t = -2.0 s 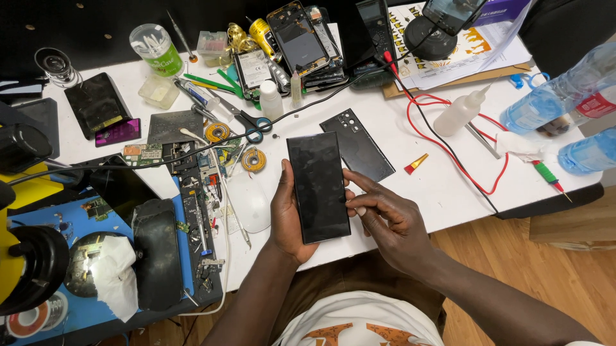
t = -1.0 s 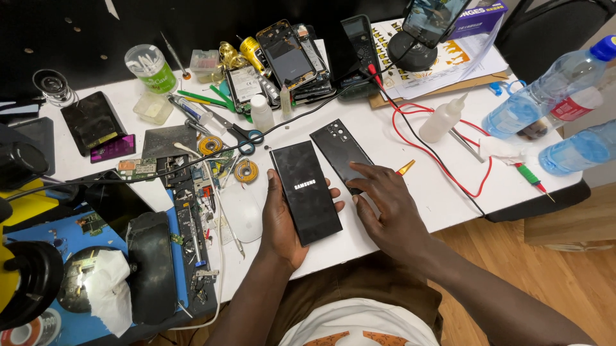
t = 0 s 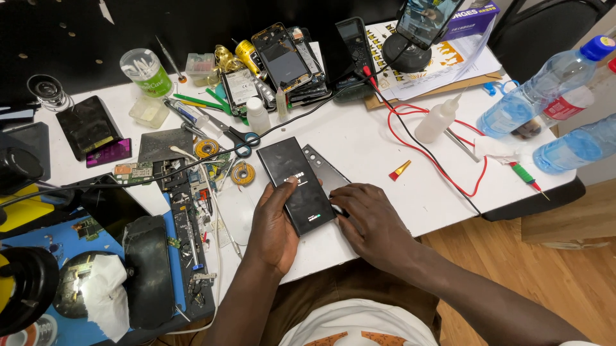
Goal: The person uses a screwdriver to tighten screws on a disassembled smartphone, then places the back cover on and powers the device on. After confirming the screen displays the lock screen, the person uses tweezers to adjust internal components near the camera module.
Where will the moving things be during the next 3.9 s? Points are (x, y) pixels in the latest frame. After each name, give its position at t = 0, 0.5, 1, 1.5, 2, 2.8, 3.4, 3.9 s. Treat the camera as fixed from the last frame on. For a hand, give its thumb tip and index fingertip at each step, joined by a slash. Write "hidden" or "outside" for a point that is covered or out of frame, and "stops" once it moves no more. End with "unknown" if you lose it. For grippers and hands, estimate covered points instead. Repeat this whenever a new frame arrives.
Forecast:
black Samsung smartphone: (296, 185) (314, 180) (320, 180) (302, 193) (301, 200) (307, 205) (320, 202) (322, 197)
left hand: (294, 177)/(300, 173) (303, 179)/(329, 169) (330, 197)/(321, 178) (312, 213)/(314, 193) (304, 219)/(299, 200) (311, 219)/(286, 191) (329, 228)/(331, 222) (336, 239)/(332, 237)
right hand: (338, 216)/(328, 202) (326, 225)/(334, 188) (326, 209)/(337, 176) (324, 213)/(328, 178) (319, 215)/(328, 188) (319, 218)/(326, 190) (399, 154)/(384, 152) (353, 208)/(353, 214)

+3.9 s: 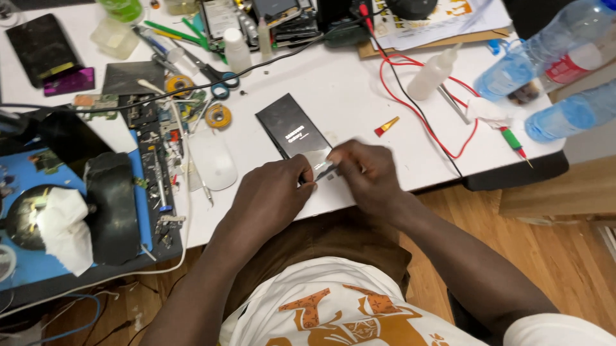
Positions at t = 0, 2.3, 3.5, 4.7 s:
left hand: (310, 185)/(307, 184) (336, 188)/(362, 171) (176, 190)/(161, 177) (177, 322)/(188, 299)
right hand: (330, 153)/(330, 161) (422, 141)/(415, 171) (247, 212)/(242, 213) (243, 218)/(234, 221)

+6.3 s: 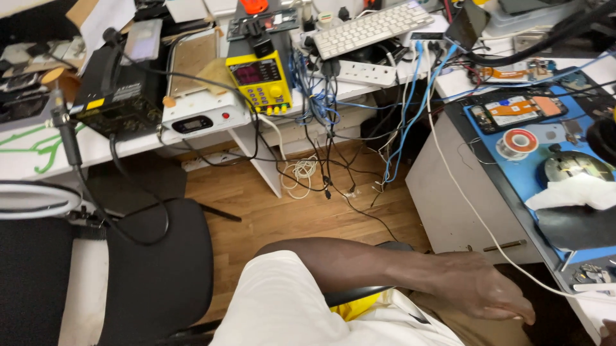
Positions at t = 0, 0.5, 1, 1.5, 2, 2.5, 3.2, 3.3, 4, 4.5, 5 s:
metal tweezers: (568, 260) (568, 260) (568, 260) (568, 260) (568, 260) (568, 260) (568, 260) (568, 260) (568, 260) outside outside
left hand: (514, 314)/(531, 321) (514, 309)/(532, 317) (540, 298)/(559, 306) outside outside outside outside outside outside outside outside

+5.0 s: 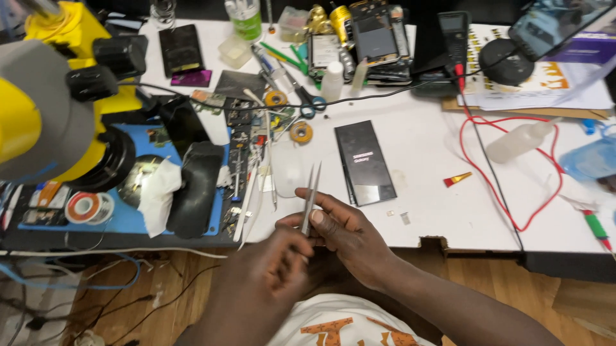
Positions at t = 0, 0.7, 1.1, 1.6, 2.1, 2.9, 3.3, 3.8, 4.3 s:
metal tweezers: (311, 200) (372, 203) (357, 196) (343, 198) (417, 159) (407, 162) (406, 162) (408, 157) (409, 155)
left hand: (298, 271)/(308, 261) (386, 183)/(385, 178) (354, 180)/(356, 188) (335, 165)/(333, 170) (377, 181)/(354, 146) (374, 177)/(345, 144) (367, 177)/(340, 146) (365, 177)/(341, 146) (375, 183)/(346, 147)
right hand: (313, 216)/(294, 193) (375, 207)/(365, 198) (350, 221)/(357, 208) (350, 227)/(359, 215) (409, 143)/(401, 157) (401, 146)/(394, 159) (401, 145)/(396, 157) (406, 141)/(398, 153) (412, 136)/(403, 149)

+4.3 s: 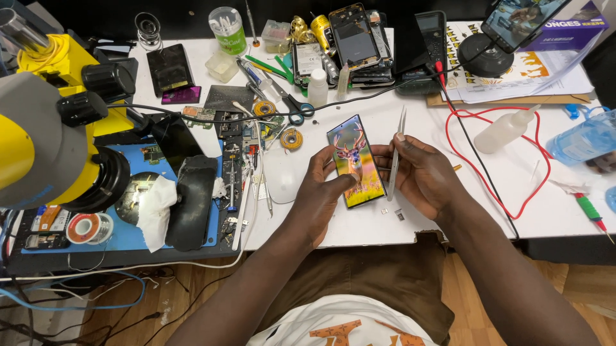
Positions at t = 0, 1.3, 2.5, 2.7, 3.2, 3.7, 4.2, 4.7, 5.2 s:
black Samsung smartphone: (356, 161) (362, 164) (348, 149) (352, 158) (336, 117) (325, 115) (328, 119) stops
metal tweezers: (397, 154) (386, 161) (428, 140) (414, 150) (396, 172) (388, 176) (382, 184) (389, 180) (388, 184)
left hand: (363, 183)/(335, 150) (341, 169)/(324, 143) (333, 137)/(355, 124) (354, 147)/(355, 137) (316, 94)/(369, 92) (295, 88)/(369, 94) (300, 91)/(372, 97) stops
right hand: (397, 135)/(390, 148) (388, 145)/(374, 150) (427, 143)/(418, 134) (410, 161)/(409, 148) (405, 173)/(400, 165) (403, 172)/(397, 166) (400, 179)/(390, 171) (406, 173)/(397, 170) (409, 179)/(394, 170)

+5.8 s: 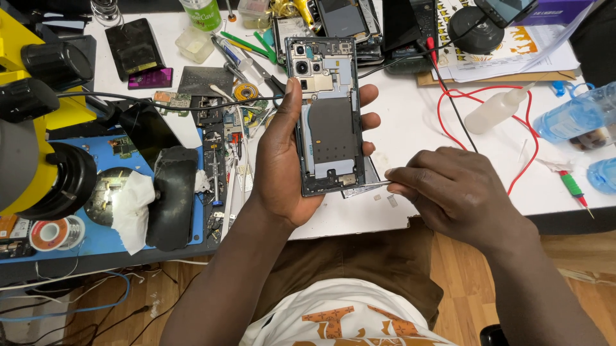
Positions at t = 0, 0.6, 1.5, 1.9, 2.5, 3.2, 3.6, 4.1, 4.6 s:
black Samsung smartphone: (327, 115) (327, 118) (330, 123) stops
left hand: (291, 82)/(372, 93) (289, 83)/(370, 94) (291, 84)/(372, 101) (289, 84)/(370, 101) (291, 85)/(367, 100) (292, 86)/(369, 105) (292, 88)/(368, 105) (282, 87)/(358, 98) (285, 88)/(363, 102)
right hand: (392, 184)/(392, 174) (383, 183)/(387, 174) (383, 181)/(385, 173) (379, 185)/(380, 171) (375, 186)/(386, 169) (378, 183)/(386, 172) (381, 182)/(381, 173) (374, 186)/(378, 176) (367, 190)/(376, 177)

